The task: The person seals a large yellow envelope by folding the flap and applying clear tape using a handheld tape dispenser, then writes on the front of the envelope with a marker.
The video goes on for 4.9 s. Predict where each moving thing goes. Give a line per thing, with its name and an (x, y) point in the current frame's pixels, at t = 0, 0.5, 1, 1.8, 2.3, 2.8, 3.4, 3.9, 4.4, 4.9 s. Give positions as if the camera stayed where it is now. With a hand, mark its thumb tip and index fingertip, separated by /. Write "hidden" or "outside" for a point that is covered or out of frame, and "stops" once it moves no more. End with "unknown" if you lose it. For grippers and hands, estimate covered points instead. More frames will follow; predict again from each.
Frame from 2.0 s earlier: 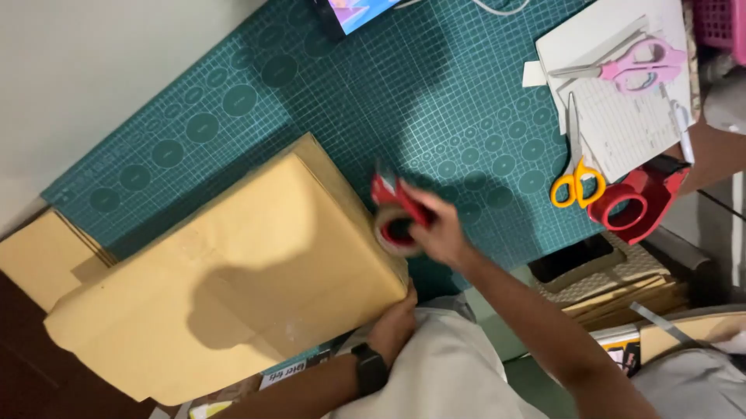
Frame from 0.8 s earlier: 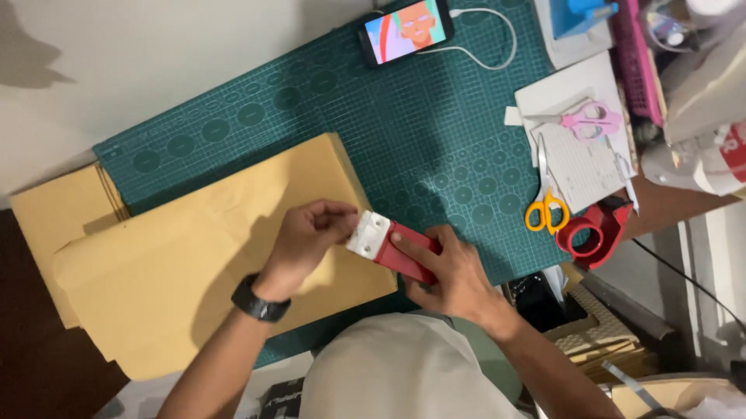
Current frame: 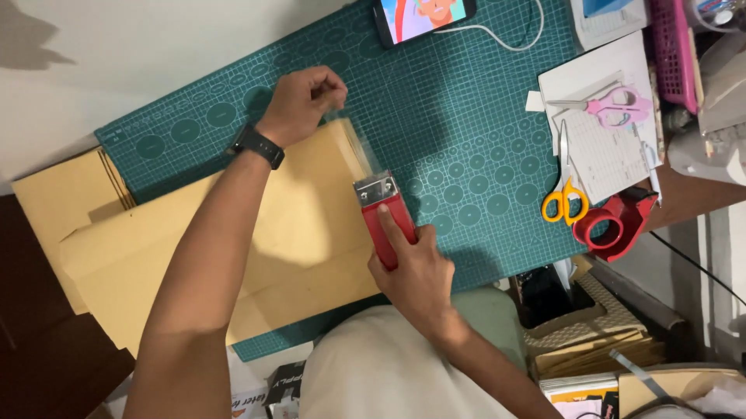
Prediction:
red tape dispenser with clear tape: (386, 219) (380, 216) (378, 216) (409, 280) (431, 316) (428, 310) (423, 310) (428, 319) (430, 313) (434, 312)
left hand: (342, 91)/(343, 101) (343, 103)/(347, 102) (331, 93)/(330, 103) (338, 123)/(341, 109) (336, 124)/(328, 128) unknown
right hand: (379, 252)/(386, 211) (371, 250)/(379, 206) (370, 254)/(374, 209) (406, 321)/(411, 273) (431, 356)/(437, 311) (429, 348)/(434, 307) (422, 348)/(428, 306) (429, 360)/(428, 317) (418, 328)/(419, 297) (416, 323)/(419, 298)

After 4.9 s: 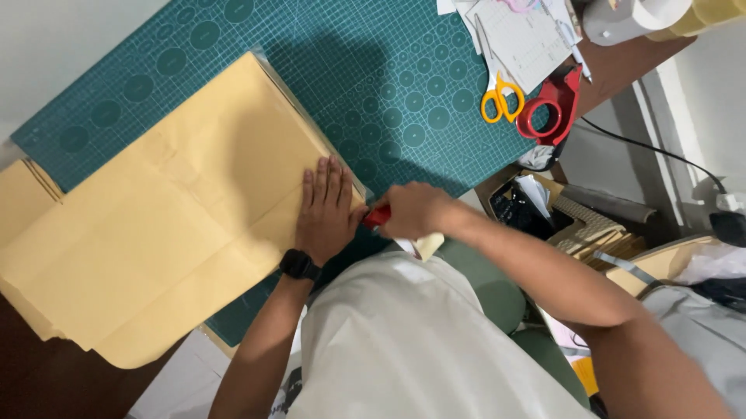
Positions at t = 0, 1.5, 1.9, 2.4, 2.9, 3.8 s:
red tape dispenser with clear tape: (396, 223) (429, 127) stops
left hand: (370, 202)/(348, 166) (373, 209)/(338, 164) (280, 106)/(260, 73) (280, 103)/(259, 72) (280, 104)/(259, 72) (290, 106)/(290, 95)
right hand: (375, 231)/(377, 213) (382, 152)/(379, 128) (278, 78)/(280, 87) (274, 72)/(279, 85) (275, 74)/(278, 85) (324, 146)/(328, 155)

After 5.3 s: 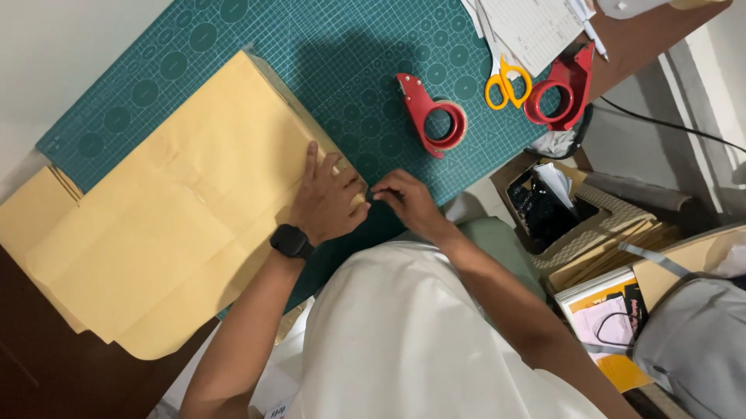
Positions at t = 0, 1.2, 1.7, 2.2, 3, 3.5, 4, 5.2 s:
red tape dispenser with clear tape: (430, 118) (430, 118) (430, 118) (430, 118) (387, 111) (336, 73) (324, 34) (372, 153)
left hand: (372, 197)/(356, 189) (357, 174)/(348, 128) (255, 71)/(236, 36) (266, 69)/(262, 69) (317, 97)/(316, 60) (290, 52)/(297, 54) (210, 16)/(212, 18) (234, 52)/(229, 27)
right hand: (373, 194)/(371, 189) (336, 118)/(324, 112) (255, 58)/(247, 52) (334, 98)/(322, 80) (402, 135)/(406, 115) (350, 88)/(341, 68) (322, 39)/(305, 10) (376, 158)/(360, 133)

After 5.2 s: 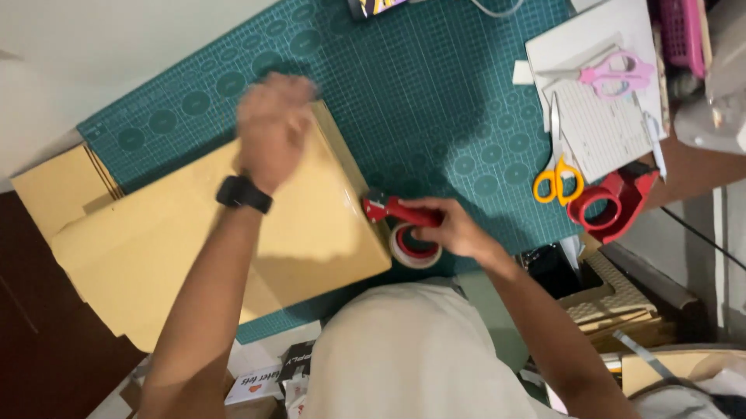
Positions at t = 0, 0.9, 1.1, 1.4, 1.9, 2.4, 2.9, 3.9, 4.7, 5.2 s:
large yellow envelope package: (224, 232) (224, 232) (224, 232) (237, 237) (223, 234) (224, 240) (216, 245) (240, 264) (278, 229) (260, 228)
red tape dispenser with clear tape: (408, 225) (427, 318) (454, 277) (401, 203) (403, 208) (469, 161) (473, 167) stops
left hand: (298, 109)/(298, 83) (403, 290)/(388, 268) (389, 300)/(377, 277) (362, 328)/(366, 306) (179, 216)/(171, 190) (147, 175)/(164, 210) (140, 174)/(159, 197) (235, 322)/(211, 306) (354, 294)/(351, 261) (355, 292)/(360, 269)
right hand: (411, 233)/(401, 202) (429, 312)/(410, 300) (457, 286)/(447, 259) (404, 211)/(408, 179) (409, 216)/(412, 183) (460, 191)/(463, 164) (369, 268)/(366, 261) (314, 221)/(316, 195) (424, 270)/(426, 270) (400, 244)/(395, 254)

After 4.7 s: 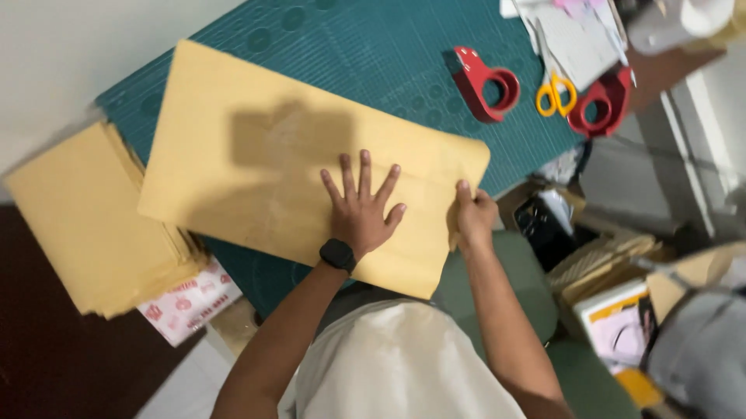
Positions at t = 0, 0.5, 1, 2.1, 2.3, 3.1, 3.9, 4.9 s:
large yellow envelope package: (312, 170) (295, 171) (289, 170) (304, 177) (311, 180) (314, 175) (305, 176) (312, 175)
left hand: (403, 206)/(399, 167) (403, 207)/(408, 174) (418, 214)/(427, 190) (414, 221)/(400, 219) (426, 213)/(415, 208) (449, 200)/(448, 198) (425, 210)/(423, 191) (423, 222)/(420, 205)
right hand: (461, 182)/(460, 189) (429, 172)/(425, 189) (428, 170)/(431, 175) (426, 177)/(424, 156) (428, 182)/(420, 163) (463, 170)/(422, 168) (425, 182)/(428, 158) (411, 268)/(407, 268)

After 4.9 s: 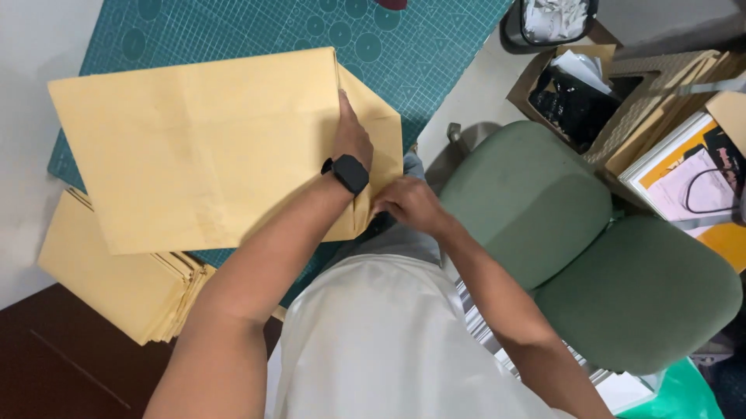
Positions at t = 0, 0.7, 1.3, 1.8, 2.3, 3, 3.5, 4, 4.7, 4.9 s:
left hand: (362, 153)/(357, 136) (360, 157)/(354, 137) (366, 155)/(352, 146) (363, 142)/(355, 140) (364, 173)/(368, 151) (356, 145)/(350, 140) (349, 144)/(344, 144) (349, 142)/(345, 142) (358, 149)/(390, 102) (356, 155)/(395, 105)
right hand: (375, 205)/(369, 207) (366, 232)/(361, 227) (379, 207)/(377, 207) (346, 190)/(353, 183) (362, 172)/(380, 176) (355, 191)/(370, 196) (361, 184)/(376, 190) (381, 172)/(387, 176) (372, 178)/(374, 179) (363, 181)/(367, 181)

